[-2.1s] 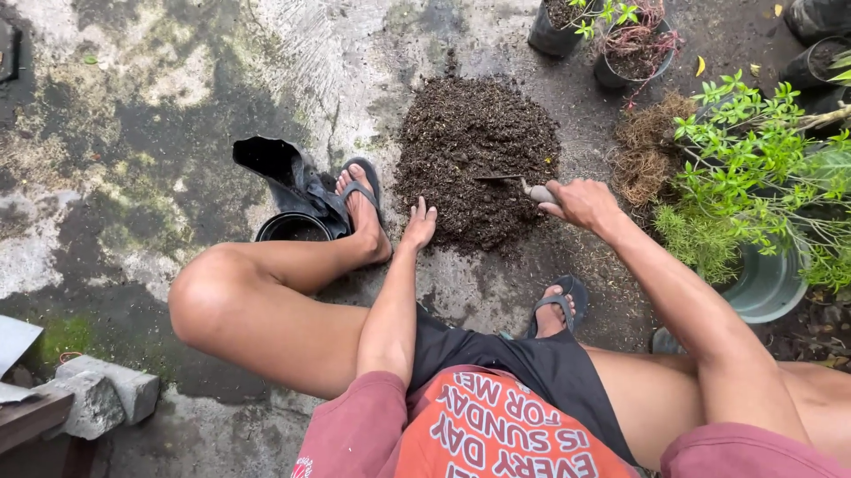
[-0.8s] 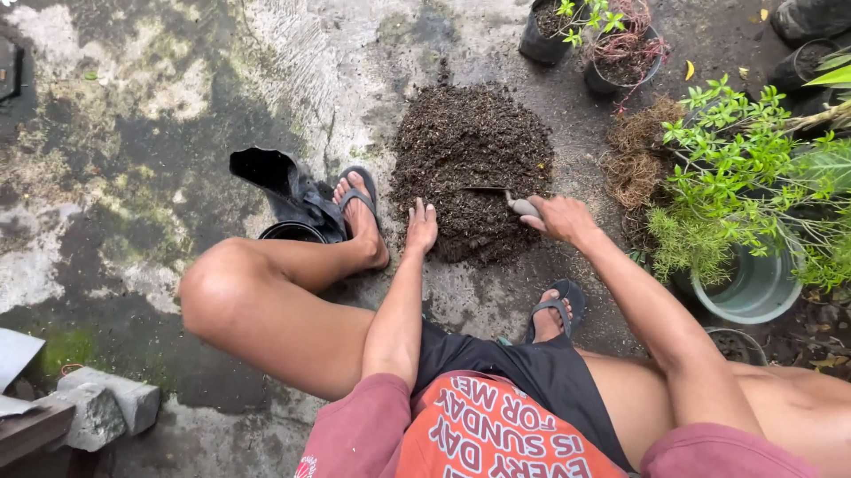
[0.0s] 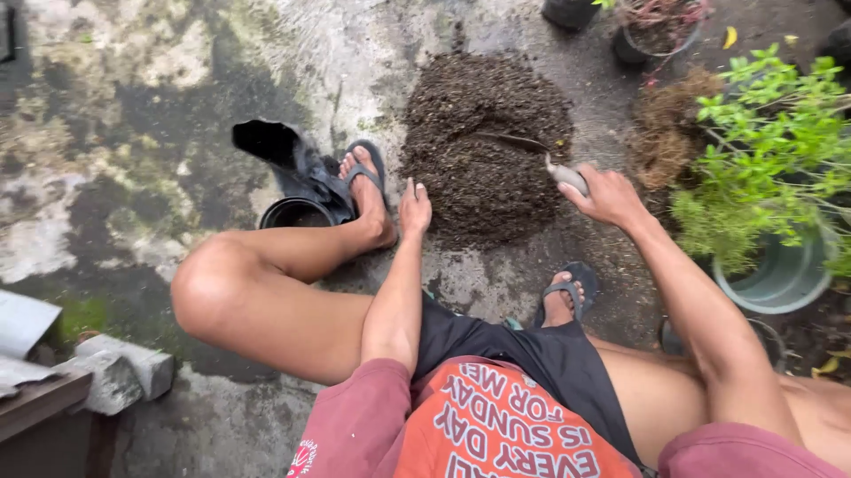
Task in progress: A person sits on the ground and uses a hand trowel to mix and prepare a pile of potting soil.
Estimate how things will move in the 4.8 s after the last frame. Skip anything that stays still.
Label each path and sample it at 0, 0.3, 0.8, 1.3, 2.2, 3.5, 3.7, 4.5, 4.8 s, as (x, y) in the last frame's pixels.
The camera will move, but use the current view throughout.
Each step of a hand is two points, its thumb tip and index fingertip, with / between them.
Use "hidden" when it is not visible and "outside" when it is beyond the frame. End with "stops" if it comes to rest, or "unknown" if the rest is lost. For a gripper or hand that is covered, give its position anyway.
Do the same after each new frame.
metal hand trowel with gray handle: (537, 151) (499, 260) (489, 246) (478, 264) (459, 224) (448, 52) (451, 45) (508, 143) (511, 160)
left hand: (419, 185)/(410, 179) (411, 177)/(404, 169) (412, 182)/(406, 174) (413, 180)/(407, 175) (404, 177)/(400, 168) (410, 152)/(404, 143) (412, 157)/(407, 147) (433, 168)/(428, 157) (432, 170)/(428, 160)
right hand: (565, 191)/(575, 178) (531, 276)/(540, 272) (518, 263)/(528, 260) (502, 282)/(518, 275) (473, 251)/(488, 251) (481, 44)/(484, 47) (480, 43)/(485, 44) (540, 164)/(545, 146) (536, 178)/(540, 162)

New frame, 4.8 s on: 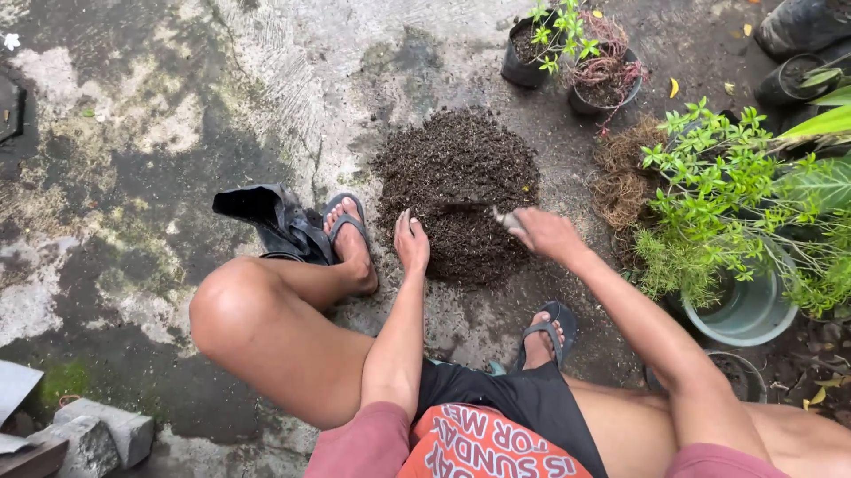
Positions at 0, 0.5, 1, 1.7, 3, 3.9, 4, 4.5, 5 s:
metal hand trowel with gray handle: (488, 210) (505, 199) (504, 197) (508, 179) (419, 135) (517, 169) (508, 190) (484, 196) (496, 203)
left hand: (413, 221)/(409, 210) (409, 223)/(405, 213) (411, 224)/(408, 214) (410, 220)/(405, 208) (389, 205)/(391, 202) (405, 214)/(407, 208) (405, 214)/(409, 209) (410, 216)/(412, 211) (413, 215)/(416, 211)
right hand: (513, 226)/(516, 211) (527, 224)/(537, 216) (524, 224)/(533, 215) (527, 207)/(537, 198) (451, 128)/(444, 117) (548, 189)/(545, 173) (531, 201)/(529, 190) (508, 220)/(508, 203) (519, 230)/(520, 212)

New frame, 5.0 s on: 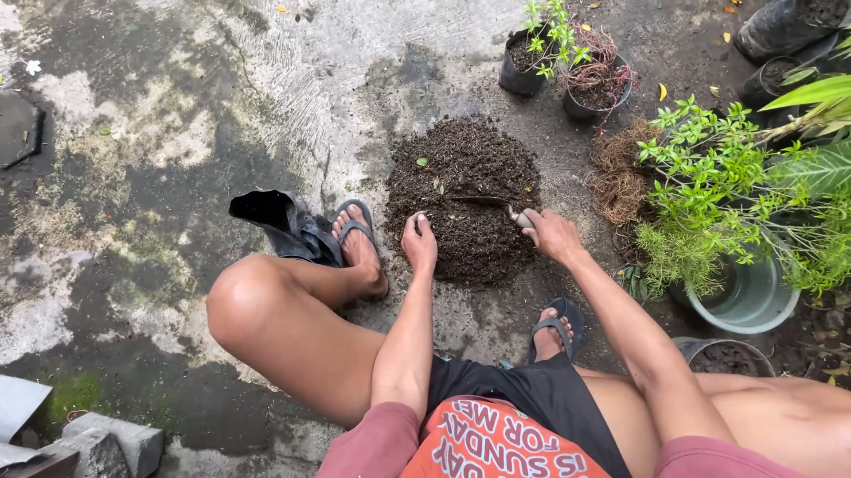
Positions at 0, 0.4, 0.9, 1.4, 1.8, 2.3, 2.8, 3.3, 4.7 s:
metal hand trowel with gray handle: (503, 204) (496, 208) (501, 202) (511, 197) (492, 185) (468, 181) (477, 198) (517, 214) (488, 185)
right hand: (526, 230)/(527, 213) (523, 224)/(521, 212) (527, 215)/(527, 208) (535, 221)/(537, 208) (511, 207)/(520, 210) (484, 202)/(495, 204) (493, 216)/(506, 220) (551, 214)/(555, 233) (497, 211)/(506, 223)

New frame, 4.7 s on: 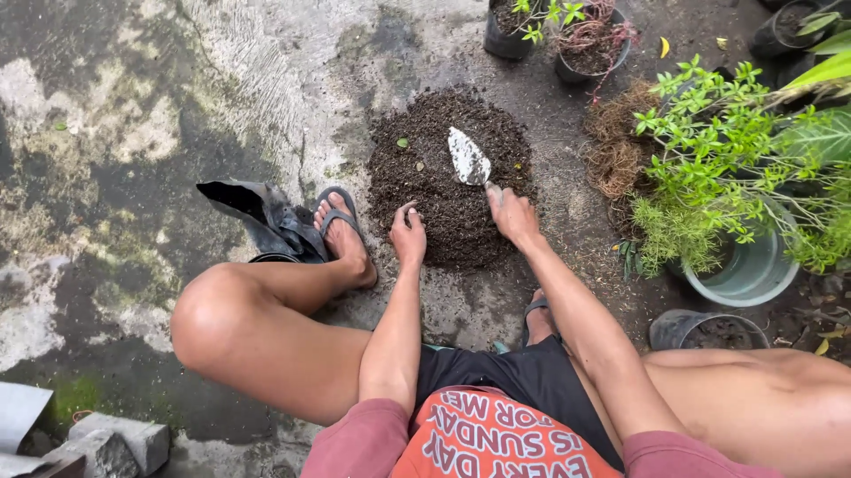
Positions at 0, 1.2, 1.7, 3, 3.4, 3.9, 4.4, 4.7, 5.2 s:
metal hand trowel with gray handle: (476, 167) (497, 168) (542, 120) (536, 107) (485, 84) (478, 114) (488, 173) (486, 174) (478, 180)
left hand: (413, 213)/(417, 206) (411, 207)/(416, 200) (424, 184)/(439, 207) (416, 190)/(425, 189) (410, 189)/(418, 188) (413, 196)/(421, 194) (410, 208)/(418, 208) stops
right hand: (486, 195)/(497, 205) (538, 179)/(540, 192) (544, 151)/(557, 148) (557, 139)/(557, 128) (522, 104)/(517, 94) (514, 141)/(508, 122) (525, 200)/(519, 177) (524, 194)/(517, 178) (509, 202)/(512, 195)

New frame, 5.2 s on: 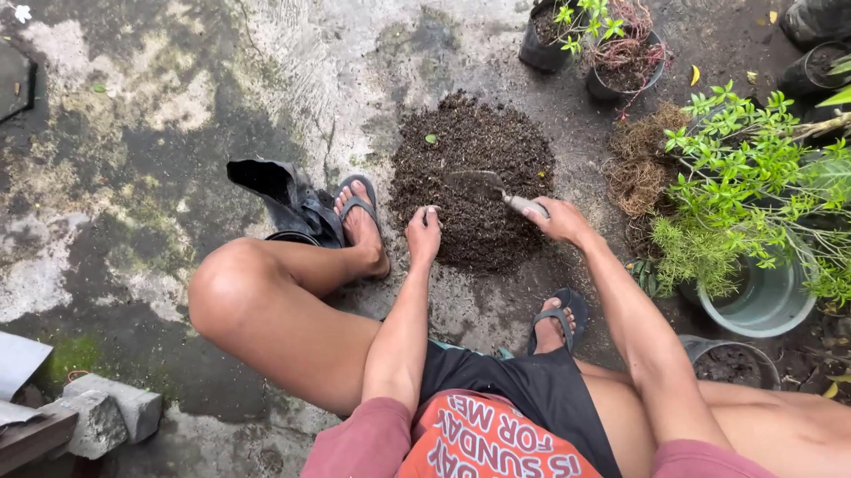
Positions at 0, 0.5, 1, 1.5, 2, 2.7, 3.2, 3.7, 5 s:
metal hand trowel with gray handle: (496, 190) (497, 176) (500, 172) (504, 160) (494, 159) (501, 161) (512, 164) (522, 210) (505, 197)
left hand: (431, 212)/(438, 211) (434, 213)/(441, 208) (434, 216)/(440, 210) (435, 216)/(440, 210) (429, 214)/(434, 209) (435, 214)/(441, 208) (438, 217)/(444, 210) (419, 205)/(423, 196) (420, 212)/(425, 204)
right hand: (525, 215)/(528, 209) (520, 212)/(527, 211) (525, 204)/(531, 201) (523, 196)/(527, 181) (534, 188)/(530, 167) (521, 188)/(534, 203) (539, 193)/(542, 198) (563, 233)/(559, 219) (536, 220)/(540, 211)

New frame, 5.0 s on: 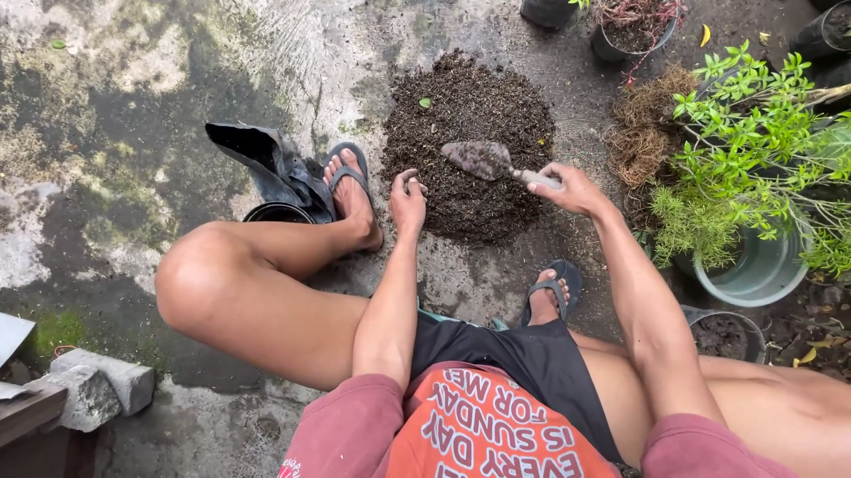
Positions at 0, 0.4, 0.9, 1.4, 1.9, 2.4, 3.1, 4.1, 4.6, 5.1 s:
metal hand trowel with gray handle: (500, 166) (489, 161) (494, 161) (496, 151) (510, 139) (503, 141) (584, 131) (525, 96) (501, 157) (506, 151)
right hand: (532, 190)/(537, 181) (520, 191)/(527, 177) (520, 192)/(530, 179) (522, 181)/(530, 172) (533, 165)/(545, 161) (519, 169)/(530, 170) (582, 164)/(590, 169) (549, 129)/(556, 110) (529, 188)/(532, 167) (528, 191)/(533, 172)

